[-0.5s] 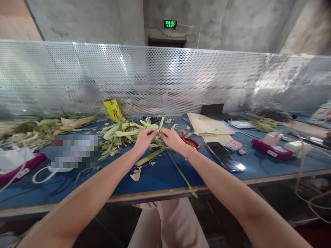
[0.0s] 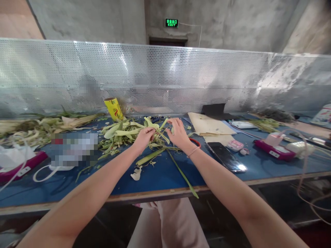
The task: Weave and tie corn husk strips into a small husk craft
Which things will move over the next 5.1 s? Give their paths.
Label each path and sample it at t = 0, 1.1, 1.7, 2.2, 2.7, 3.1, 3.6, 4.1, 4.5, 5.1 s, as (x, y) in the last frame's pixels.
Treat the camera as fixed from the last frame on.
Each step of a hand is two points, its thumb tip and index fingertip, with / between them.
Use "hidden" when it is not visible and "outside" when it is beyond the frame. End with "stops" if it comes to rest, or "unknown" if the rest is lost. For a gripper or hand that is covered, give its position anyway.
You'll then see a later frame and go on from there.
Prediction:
left hand: (156, 131)/(157, 134) (152, 130)/(152, 127) (153, 126)/(152, 130) (154, 130)/(162, 124) (160, 133)/(164, 132) (158, 132)/(156, 130) (155, 129)/(153, 128) (159, 135)/(159, 132) (158, 132)/(157, 135) (156, 133)/(154, 135)
right hand: (168, 129)/(165, 123) (164, 131)/(162, 126) (164, 132)/(162, 135) (163, 131)/(165, 132) (165, 130)/(165, 131) (168, 132)/(163, 127) (160, 138)/(154, 139) (163, 129)/(164, 133) (165, 127)/(164, 129) (164, 132)/(163, 131)

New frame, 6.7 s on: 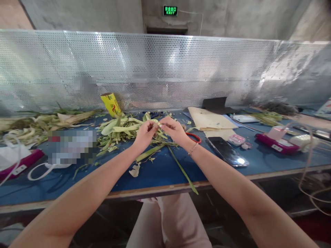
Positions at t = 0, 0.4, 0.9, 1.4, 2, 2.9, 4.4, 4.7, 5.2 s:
left hand: (159, 126)/(156, 128) (159, 129)/(159, 131) (157, 125)/(158, 128) (157, 127)/(160, 126) (158, 127)/(160, 127) (160, 132)/(161, 126) (160, 132)/(157, 125) (160, 136)/(159, 128) (160, 137)/(162, 134)
right hand: (160, 125)/(157, 126) (156, 131)/(156, 132) (161, 128)/(164, 129) (161, 130)/(164, 130) (163, 130)/(161, 132) (161, 128)/(160, 130) (163, 122)/(163, 126) stops

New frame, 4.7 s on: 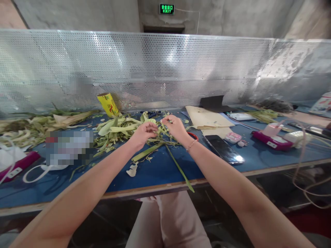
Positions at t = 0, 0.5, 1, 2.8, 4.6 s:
left hand: (157, 136)/(156, 128) (157, 137)/(159, 133) (158, 129)/(157, 134) (148, 123)/(150, 126) (152, 124)/(152, 127)
right hand: (162, 120)/(163, 123) (162, 121)/(162, 125) (162, 121)/(163, 125) (160, 121)/(167, 129) (162, 117)/(162, 120)

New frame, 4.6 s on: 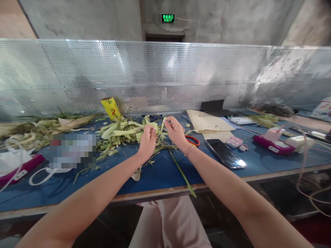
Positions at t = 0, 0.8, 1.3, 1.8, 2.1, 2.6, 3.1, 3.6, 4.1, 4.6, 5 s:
left hand: (155, 128)/(155, 131) (158, 128)/(157, 132) (151, 126)/(152, 131) (148, 123)/(149, 129) (152, 125)/(152, 131) (157, 127)/(156, 133) (152, 126)/(152, 133) (153, 136)/(153, 138) (156, 135)/(154, 132) (156, 132)/(154, 131) (153, 136)/(154, 136)
right hand: (165, 121)/(165, 124) (160, 127)/(162, 132) (156, 128)/(157, 131) (156, 128)/(158, 131) (157, 128)/(160, 133) (159, 125)/(160, 130) (158, 126)/(160, 131) (161, 135)/(162, 137) (158, 133)/(161, 135) (159, 129)/(161, 134) (160, 138)/(160, 138)

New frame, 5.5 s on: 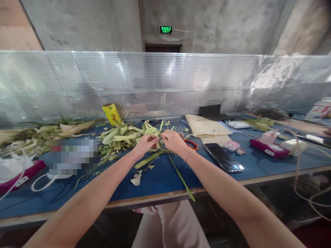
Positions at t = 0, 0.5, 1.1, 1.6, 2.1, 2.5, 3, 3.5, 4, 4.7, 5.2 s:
left hand: (159, 137)/(156, 140) (156, 139)/(153, 142) (158, 138)/(156, 143) (154, 139)/(156, 141) (156, 137)/(156, 137) (156, 140)/(155, 140) (155, 140)/(156, 142) (156, 140)/(156, 141) (151, 135)/(151, 137) (154, 132)/(152, 139) (153, 132)/(151, 140)
right hand: (163, 137)/(162, 141) (161, 138)/(160, 140) (161, 137)/(161, 141) (163, 136)/(157, 128) (159, 139)/(158, 138) (161, 138)/(160, 139) (162, 139)/(161, 141) (162, 139)/(160, 141) (166, 131)/(166, 128) (160, 139)/(158, 143) (159, 138)/(157, 142)

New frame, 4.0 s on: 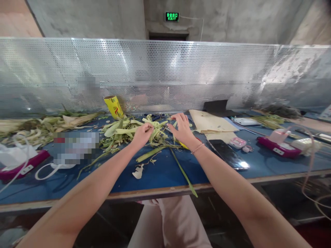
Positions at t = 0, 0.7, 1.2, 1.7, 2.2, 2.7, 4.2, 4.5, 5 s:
left hand: (154, 129)/(153, 131) (156, 126)/(154, 133) (155, 125)/(153, 133) (152, 122)/(154, 131) (157, 125)/(157, 128) (161, 129)/(162, 130) (156, 125)/(153, 133) (158, 131)/(160, 129) (161, 131)/(162, 132)
right hand: (169, 125)/(169, 122) (162, 133)/(160, 137) (162, 132)/(160, 136) (160, 127)/(160, 132) (162, 129)/(160, 127) (163, 130)/(163, 132) (158, 132)/(161, 135) (164, 128)/(169, 132) (165, 124)/(165, 128)

